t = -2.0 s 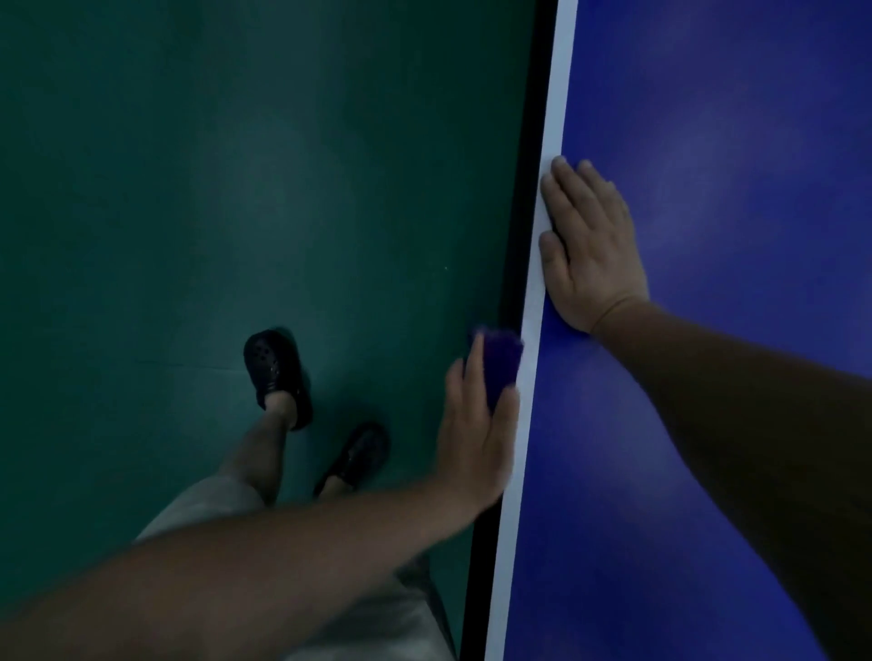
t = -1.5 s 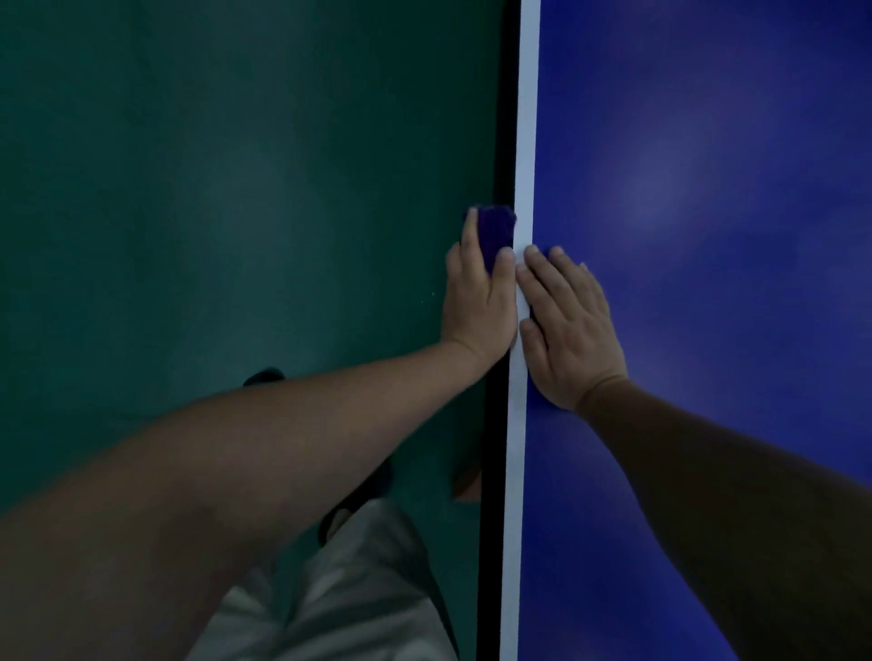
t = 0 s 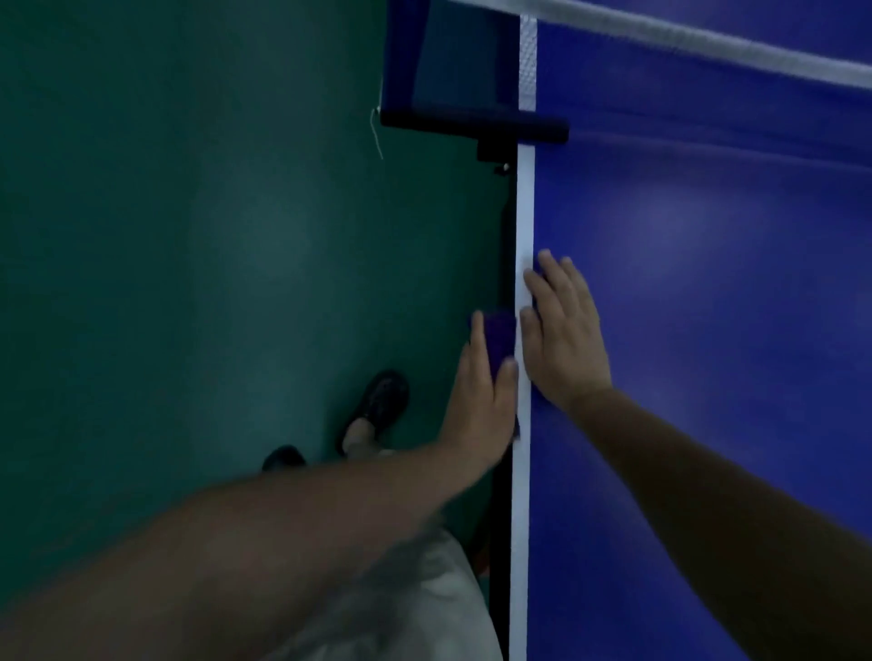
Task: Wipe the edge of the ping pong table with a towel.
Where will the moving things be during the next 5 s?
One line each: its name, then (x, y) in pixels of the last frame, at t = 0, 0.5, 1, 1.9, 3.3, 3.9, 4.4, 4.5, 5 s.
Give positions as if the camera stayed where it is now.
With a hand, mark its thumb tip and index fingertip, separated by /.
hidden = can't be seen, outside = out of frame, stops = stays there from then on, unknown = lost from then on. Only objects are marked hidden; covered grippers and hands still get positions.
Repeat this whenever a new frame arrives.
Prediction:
folded purple towel: (496, 353) (498, 187) (382, 219) outside (490, 33) outside outside outside outside
left hand: (509, 359)/(477, 311) (507, 189)/(477, 158) (393, 223)/(376, 176) outside (517, 39)/(475, 14) outside outside outside outside
right hand: (532, 304)/(535, 273) (528, 253)/(528, 216) (456, 262)/(476, 234) outside outside outside outside outside outside

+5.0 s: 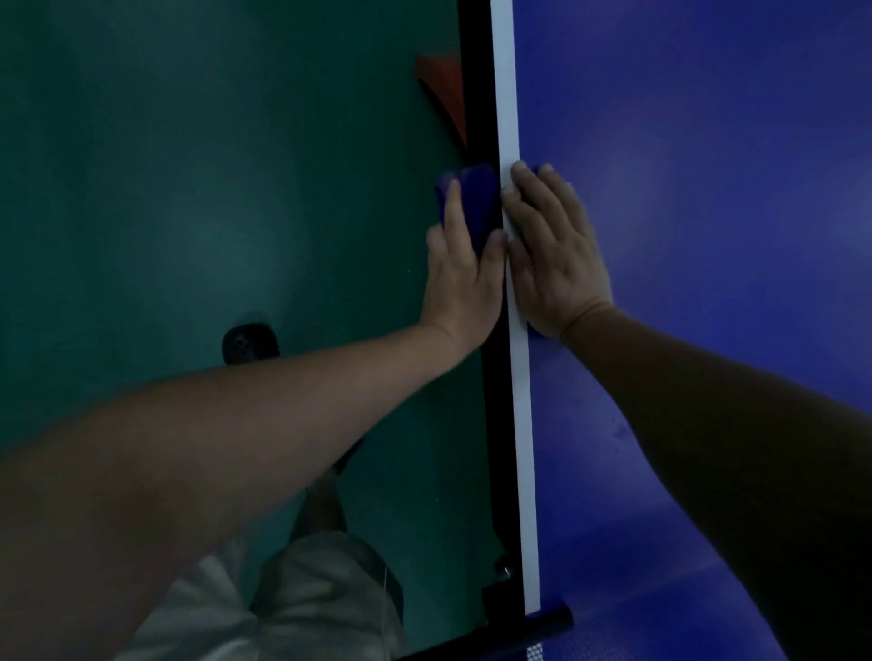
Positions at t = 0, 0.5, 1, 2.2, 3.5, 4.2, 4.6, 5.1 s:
folded purple towel: (474, 218) (474, 215) (485, 298) (477, 71) outside outside outside outside
left hand: (497, 229)/(449, 186) (493, 223)/(447, 181) (513, 296)/(460, 253) (511, 70)/(459, 22) outside outside outside outside
right hand: (517, 230)/(515, 184) (519, 230)/(515, 184) (522, 231)/(526, 179) outside outside outside outside outside

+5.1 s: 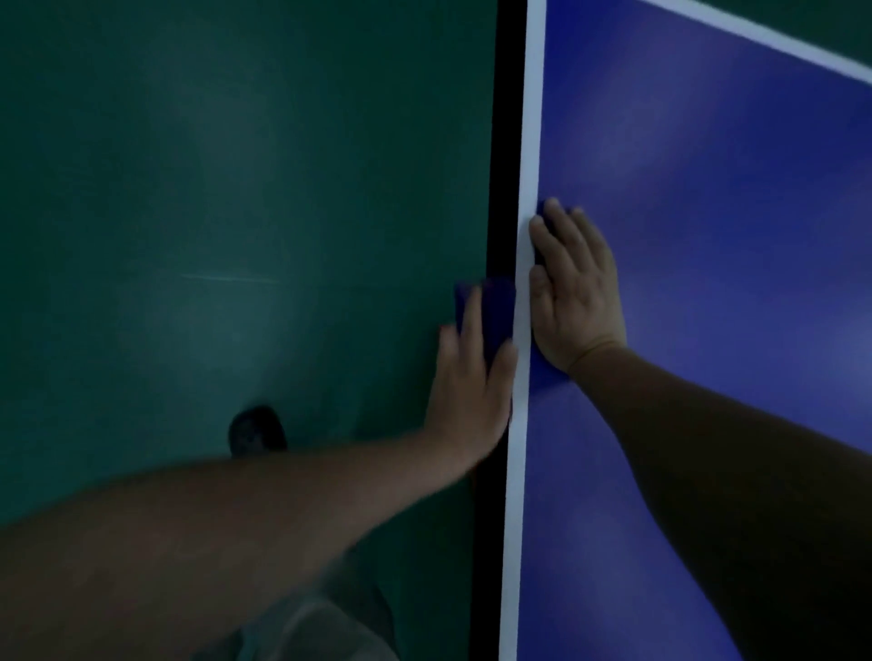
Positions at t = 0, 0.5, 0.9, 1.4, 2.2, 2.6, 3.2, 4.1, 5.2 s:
folded purple towel: (490, 331) (495, 190) (491, 276) (496, 249) outside outside outside outside (790, 31)
left hand: (513, 345)/(479, 288) (517, 191)/(484, 149) (516, 276)/(478, 230) (522, 243)/(479, 209) outside outside outside outside (796, 32)/(806, 36)
right hand: (542, 261)/(543, 216) (543, 263)/(544, 215) (540, 268)/(540, 220) (540, 266)/(539, 223) (569, 5)/outside (567, 10)/(576, 1) (561, 17)/(575, 8) (728, 49)/(743, 57) (784, 49)/(798, 67)

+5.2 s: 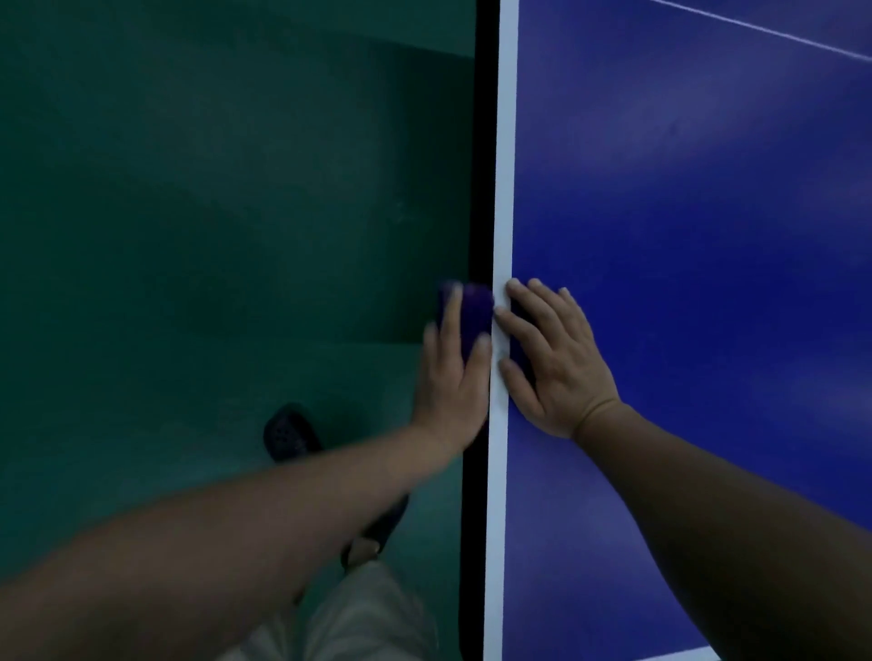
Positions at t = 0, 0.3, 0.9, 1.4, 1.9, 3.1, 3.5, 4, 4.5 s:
folded purple towel: (471, 328) (470, 336) (471, 246) (473, 145) (481, 110) outside outside outside outside
left hand: (484, 334)/(457, 281) (482, 349)/(457, 293) (485, 257)/(459, 211) (483, 147)/(457, 117) (501, 110)/(474, 83) outside outside outside outside
right hand: (503, 349)/(503, 303) (502, 348)/(502, 301) (506, 344)/(508, 300) (516, 285)/(525, 235) (522, 1)/outside outside outside outside outside

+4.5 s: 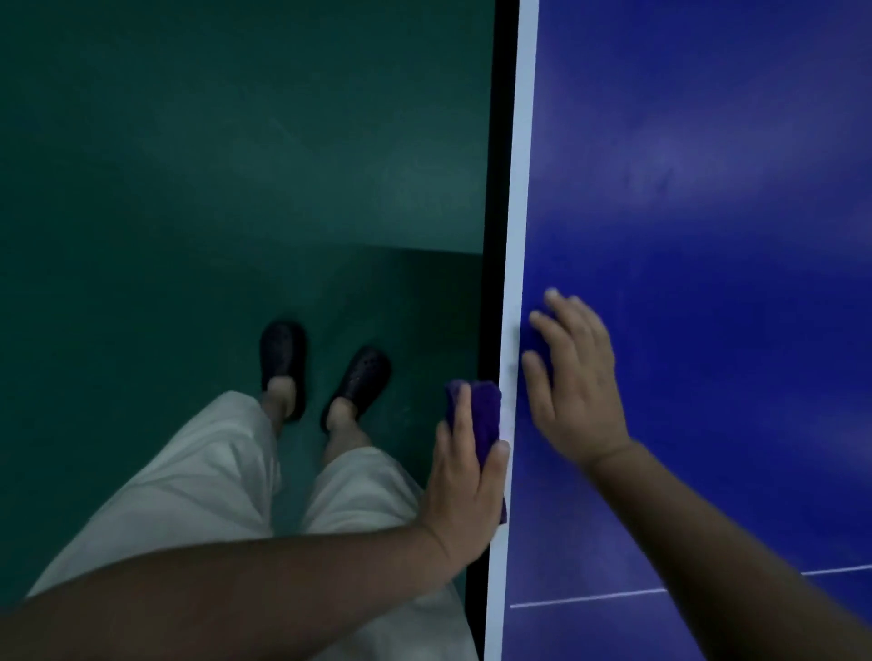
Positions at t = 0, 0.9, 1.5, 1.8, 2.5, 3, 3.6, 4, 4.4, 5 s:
folded purple towel: (480, 428) (494, 99) (491, 73) outside outside outside outside outside outside outside
left hand: (506, 444)/(468, 387) (510, 98)/(479, 61) (510, 76)/(483, 37) outside outside outside outside outside outside outside
right hand: (532, 349)/(539, 313) outside (550, 13)/outside (550, 9)/outside (547, 8)/outside outside outside outside outside outside

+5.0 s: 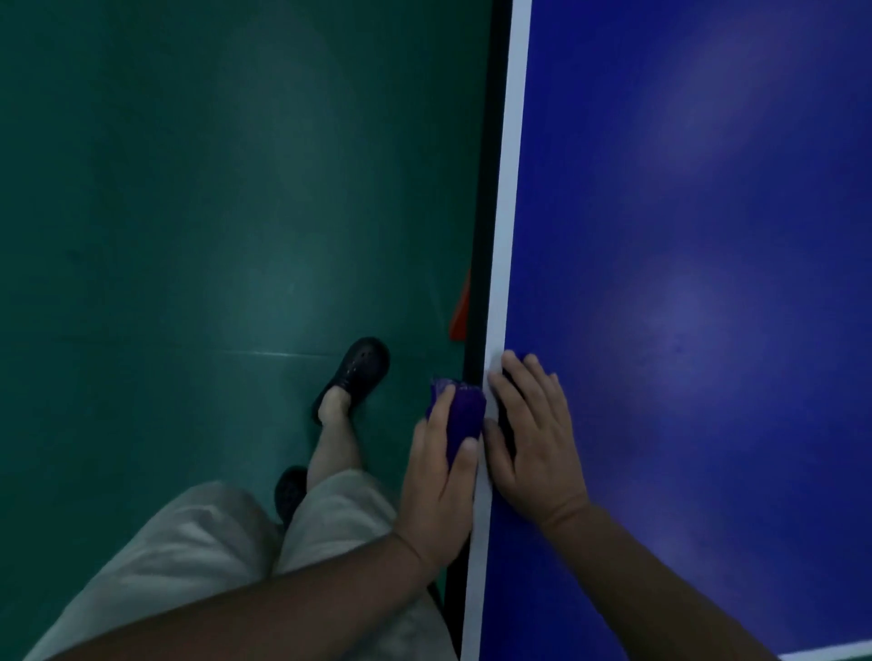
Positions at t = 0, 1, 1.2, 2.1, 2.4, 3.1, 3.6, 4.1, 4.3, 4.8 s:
folded purple towel: (461, 427) (481, 117) (488, 63) outside outside outside outside outside outside outside
left hand: (474, 439)/(452, 388) (493, 109)/(462, 85) (500, 58)/(468, 32) outside outside outside outside outside outside outside
right hand: (492, 412)/(499, 364) (517, 172)/(528, 134) (525, 116)/(533, 98) outside outside outside outside outside outside outside

